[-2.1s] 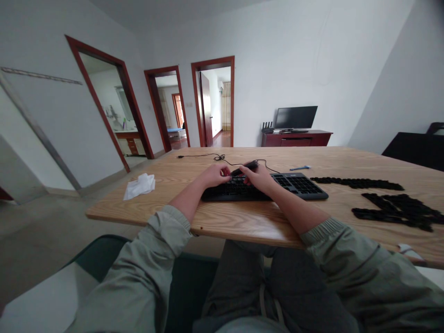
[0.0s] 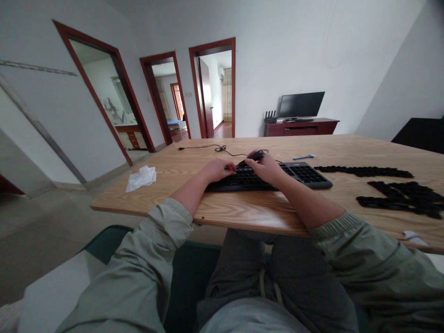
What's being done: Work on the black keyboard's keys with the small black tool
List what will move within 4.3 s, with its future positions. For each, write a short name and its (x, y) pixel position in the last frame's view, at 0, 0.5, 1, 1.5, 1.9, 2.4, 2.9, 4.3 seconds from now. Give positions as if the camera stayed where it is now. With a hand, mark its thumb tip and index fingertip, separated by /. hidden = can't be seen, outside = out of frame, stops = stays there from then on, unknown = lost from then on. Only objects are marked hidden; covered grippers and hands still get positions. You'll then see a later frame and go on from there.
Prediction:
right hand: (246, 160)/(246, 161) (246, 161)/(246, 161) (247, 162)/(247, 162) (247, 163)/(248, 163) (246, 166)/(246, 163) (248, 170)/(248, 167) (247, 163)/(248, 163) (248, 157)/(249, 155)

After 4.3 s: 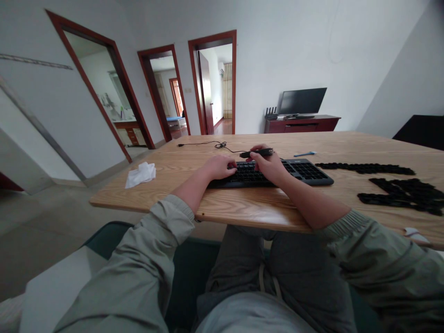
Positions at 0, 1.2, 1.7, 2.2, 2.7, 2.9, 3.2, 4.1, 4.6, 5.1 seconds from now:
small black stick-shaped tool: (257, 153) (256, 159) (256, 161) (257, 162) (253, 159) (250, 155) (242, 151) (236, 146) (223, 140) (225, 141)
left hand: (236, 170)/(236, 169) (238, 168)/(238, 169) (239, 170)/(238, 171) (241, 168)/(233, 165) (244, 166)/(244, 159) (244, 162)/(241, 160) (239, 158)/(235, 158) (234, 149)/(231, 155) (228, 146)/(227, 154) (229, 148)/(227, 155)
right hand: (250, 153)/(251, 152) (243, 162)/(244, 159) (244, 167)/(243, 163) (247, 169)/(242, 163) (244, 166)/(242, 162) (248, 166)/(246, 166) (243, 177)/(235, 169) stops

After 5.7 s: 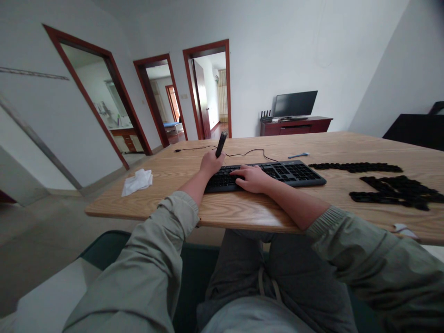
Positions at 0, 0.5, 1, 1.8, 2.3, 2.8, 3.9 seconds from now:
small black stick-shaped tool: (220, 146) (220, 147) (92, 209) (152, 181) (192, 168) (189, 173) (185, 173)
left hand: (223, 152)/(222, 159) (225, 151)/(224, 158) (130, 196)/(142, 193) (159, 184)/(159, 189) (186, 169)/(185, 167) (183, 179)/(178, 179) (141, 175)/(135, 176)
right hand: (235, 179)/(230, 174) (235, 179)/(230, 174) (250, 229)/(242, 214) (241, 216)/(235, 206) unknown

